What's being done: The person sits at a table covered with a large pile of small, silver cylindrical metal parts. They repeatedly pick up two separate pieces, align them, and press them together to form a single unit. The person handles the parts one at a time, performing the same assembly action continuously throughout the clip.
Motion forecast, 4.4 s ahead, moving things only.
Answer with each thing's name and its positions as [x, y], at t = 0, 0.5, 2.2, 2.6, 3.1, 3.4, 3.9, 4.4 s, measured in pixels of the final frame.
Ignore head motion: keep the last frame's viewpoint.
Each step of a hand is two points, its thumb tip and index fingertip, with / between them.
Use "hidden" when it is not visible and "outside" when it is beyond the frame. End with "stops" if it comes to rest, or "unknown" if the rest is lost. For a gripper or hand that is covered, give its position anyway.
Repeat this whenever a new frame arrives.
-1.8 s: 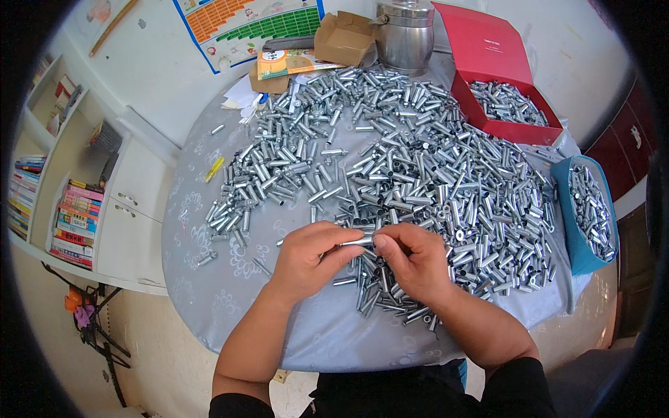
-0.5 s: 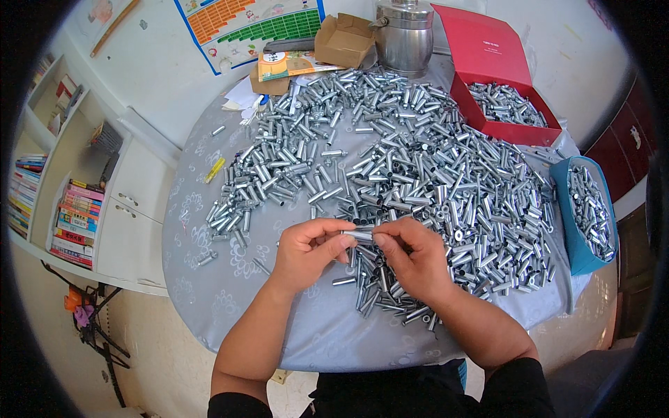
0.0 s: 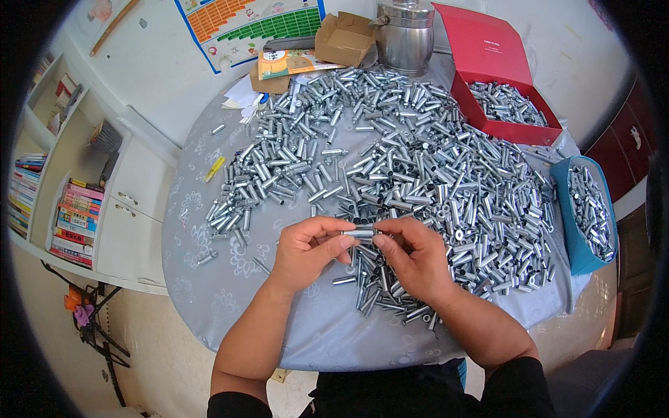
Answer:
silver expansion bolt: hidden hidden hidden hidden [290, 238] [301, 220] [359, 236] [359, 234]
left hand: [346, 240]/[350, 227] [346, 240]/[350, 226] [338, 231]/[338, 223] [342, 236]/[344, 228] [276, 245]/[276, 234] [295, 230]/[293, 221] [344, 243]/[348, 231] [342, 238]/[349, 228]
right hand: [379, 243]/[379, 223] [379, 242]/[379, 225] [386, 234]/[387, 220] [383, 238]/[384, 232] [423, 212]/[437, 192] [407, 221]/[409, 209] [378, 242]/[379, 236] [380, 245]/[378, 227]

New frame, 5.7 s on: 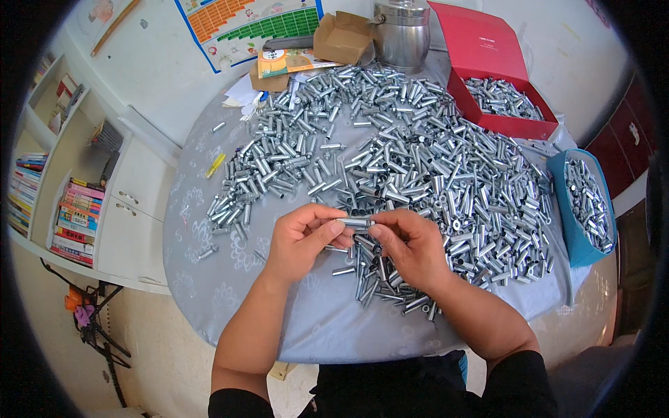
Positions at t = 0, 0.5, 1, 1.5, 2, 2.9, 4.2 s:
right hand: [372, 238]/[376, 211] [371, 235]/[375, 212] [373, 237]/[373, 221] [377, 236]/[376, 220] [375, 241]/[372, 219] [371, 240]/[370, 218] [415, 205]/[424, 191]

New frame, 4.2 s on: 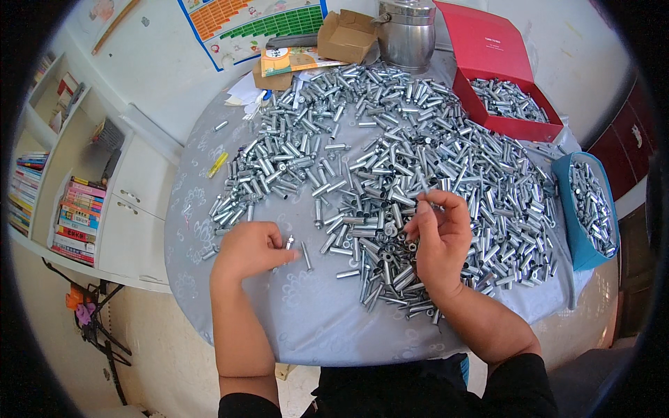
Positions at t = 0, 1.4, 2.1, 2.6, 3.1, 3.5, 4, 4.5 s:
silver expansion bolt: [289, 246] [363, 226] stops
left hand: [291, 250]/[276, 247] [347, 228]/[354, 222] stops
right hand: [421, 208]/[430, 194] [385, 225]/[384, 216] [380, 235]/[381, 217] [378, 239]/[380, 225] [377, 240]/[380, 219] [380, 236]/[382, 214] [380, 235]/[382, 220] [379, 239]/[383, 213]

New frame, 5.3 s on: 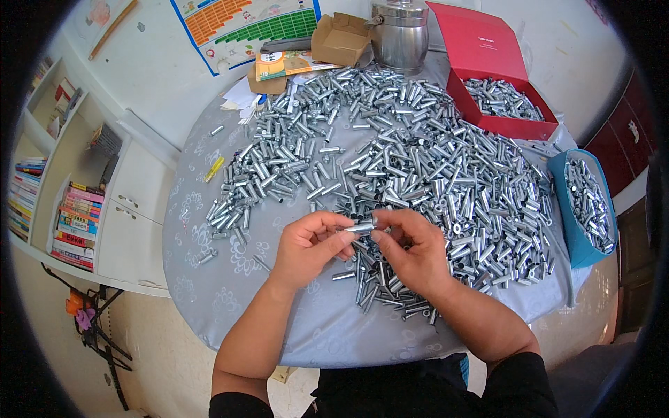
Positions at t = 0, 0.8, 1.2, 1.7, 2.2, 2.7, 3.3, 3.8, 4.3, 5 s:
left hand: [345, 234]/[349, 224] [337, 228]/[337, 220] [301, 209]/[300, 189] [294, 205]/[286, 184] [292, 212]/[284, 192] [281, 218]/[275, 209] [341, 236]/[342, 222] [349, 238]/[355, 226] [345, 232]/[352, 223] [342, 230]/[352, 224]
right hand: [377, 236]/[377, 222] [385, 226]/[388, 224] [405, 210]/[410, 205] [407, 211]/[409, 202] [400, 214]/[401, 206] [397, 216]/[397, 209] [379, 231]/[381, 223] [380, 234]/[379, 228] [377, 235]/[378, 217] [377, 236]/[378, 223]

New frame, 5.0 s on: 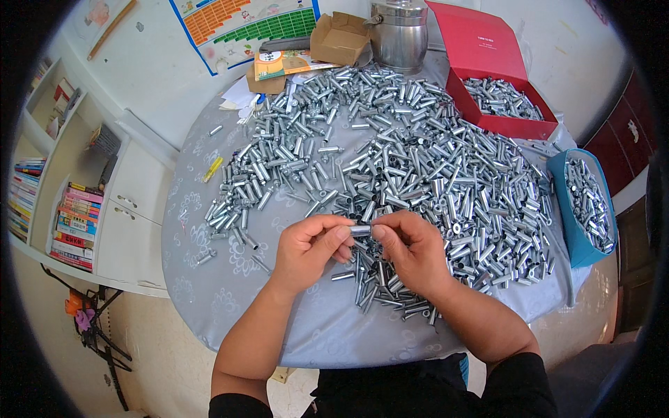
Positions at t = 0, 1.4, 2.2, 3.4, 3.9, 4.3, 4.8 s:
left hand: [341, 230]/[351, 224] [337, 227]/[347, 221] [337, 226]/[344, 224] [345, 234]/[345, 230] [301, 213]/[289, 190] [289, 211]/[270, 187] [266, 210]/[236, 188]
right hand: [377, 237]/[378, 223] [374, 238]/[376, 218] [372, 246]/[370, 222] [377, 234]/[377, 228] [413, 209]/[423, 183] [383, 232]/[384, 221] [354, 241]/[352, 227]

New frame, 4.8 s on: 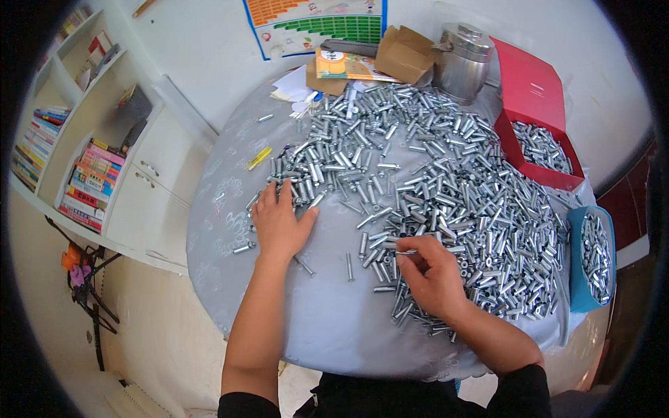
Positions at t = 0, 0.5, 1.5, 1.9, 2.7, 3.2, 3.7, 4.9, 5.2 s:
heap of silver expansion bolts: [308, 177] [305, 180] [307, 195] [324, 227] [356, 244] stops
left hand: [312, 211]/[283, 183] [315, 213]/[291, 182] [317, 216]/[290, 190] [323, 251]/[309, 223] [343, 269]/[332, 253] [351, 221]/[348, 217] [386, 227]/[386, 218] [414, 270]/[418, 257] [416, 267]/[418, 260]
right hand: [403, 259]/[403, 246] [347, 193]/[343, 166] [298, 179]/[301, 165] [325, 209]/[322, 192] [374, 261]/[364, 243] [396, 280]/[379, 269] [419, 250]/[429, 234] [444, 271]/[445, 261] [442, 272]/[445, 257]

